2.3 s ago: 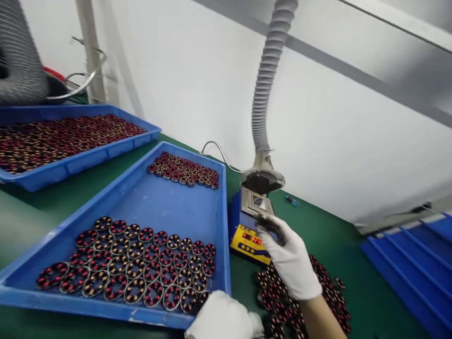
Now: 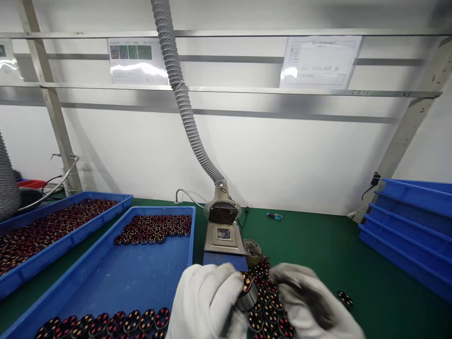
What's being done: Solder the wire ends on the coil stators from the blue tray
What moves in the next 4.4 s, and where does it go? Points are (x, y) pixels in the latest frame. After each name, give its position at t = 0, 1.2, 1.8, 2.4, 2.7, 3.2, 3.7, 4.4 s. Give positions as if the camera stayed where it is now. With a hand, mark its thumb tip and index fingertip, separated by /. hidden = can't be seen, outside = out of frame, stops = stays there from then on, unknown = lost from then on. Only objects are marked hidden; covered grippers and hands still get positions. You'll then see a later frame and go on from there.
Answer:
coil stator with gold windings: (246, 291) (233, 287) (241, 285) (235, 287) (233, 293) (235, 298) (233, 298) (238, 294)
left hand: (231, 296)/(241, 277) (222, 275)/(228, 283) (250, 331)/(241, 272) (209, 284)/(217, 264) (215, 302)/(224, 291) (220, 299)/(225, 298) (215, 304)/(226, 296) (226, 302)/(231, 287)
right hand: (277, 296)/(278, 276) (237, 288)/(228, 266) (246, 279)/(237, 272) (246, 284)/(227, 277) (242, 287)/(228, 270) (240, 297)/(226, 272) (240, 296)/(225, 271) (238, 292)/(228, 273)

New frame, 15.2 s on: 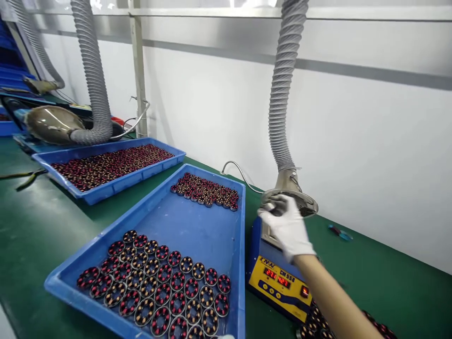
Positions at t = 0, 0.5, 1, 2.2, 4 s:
coil stator with gold windings: (278, 204) (216, 205) hidden hidden hidden
right hand: (257, 206)/(264, 196) (208, 204)/(210, 202) (299, 326)/(286, 312) unknown

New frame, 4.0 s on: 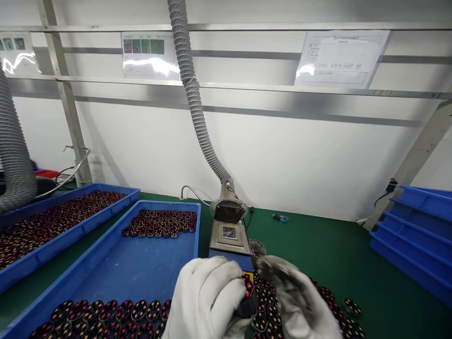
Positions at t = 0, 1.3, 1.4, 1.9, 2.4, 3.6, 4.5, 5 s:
black coil stator with red windings: (246, 293) (245, 289) (245, 294) (234, 288) (235, 295) (241, 290) (235, 294) (241, 294)
left hand: (246, 303)/(240, 285) (234, 293)/(233, 269) (253, 319)/(247, 271) (231, 284)/(236, 272) (233, 287)/(239, 286) (255, 310)/(244, 271) (234, 307)/(237, 272) (216, 298)/(228, 280)
right hand: (274, 308)/(261, 267) (252, 281)/(239, 272) (250, 275)/(243, 264) (240, 291)/(230, 270) (237, 289)/(234, 269) (244, 285)/(231, 267) (241, 284)/(227, 271) (247, 289)/(230, 269)

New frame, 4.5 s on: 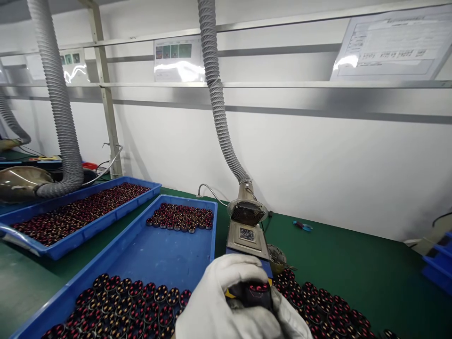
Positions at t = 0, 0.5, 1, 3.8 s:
black coil stator with red windings: (258, 295) (266, 296) (265, 301) (260, 303)
left hand: (259, 307)/(263, 273) (240, 296)/(253, 280) (237, 296)/(250, 278) (238, 257)/(236, 255)
right hand: (264, 287)/(249, 272) (274, 292)/(254, 270) (271, 297)/(248, 277) (249, 299)/(268, 308)

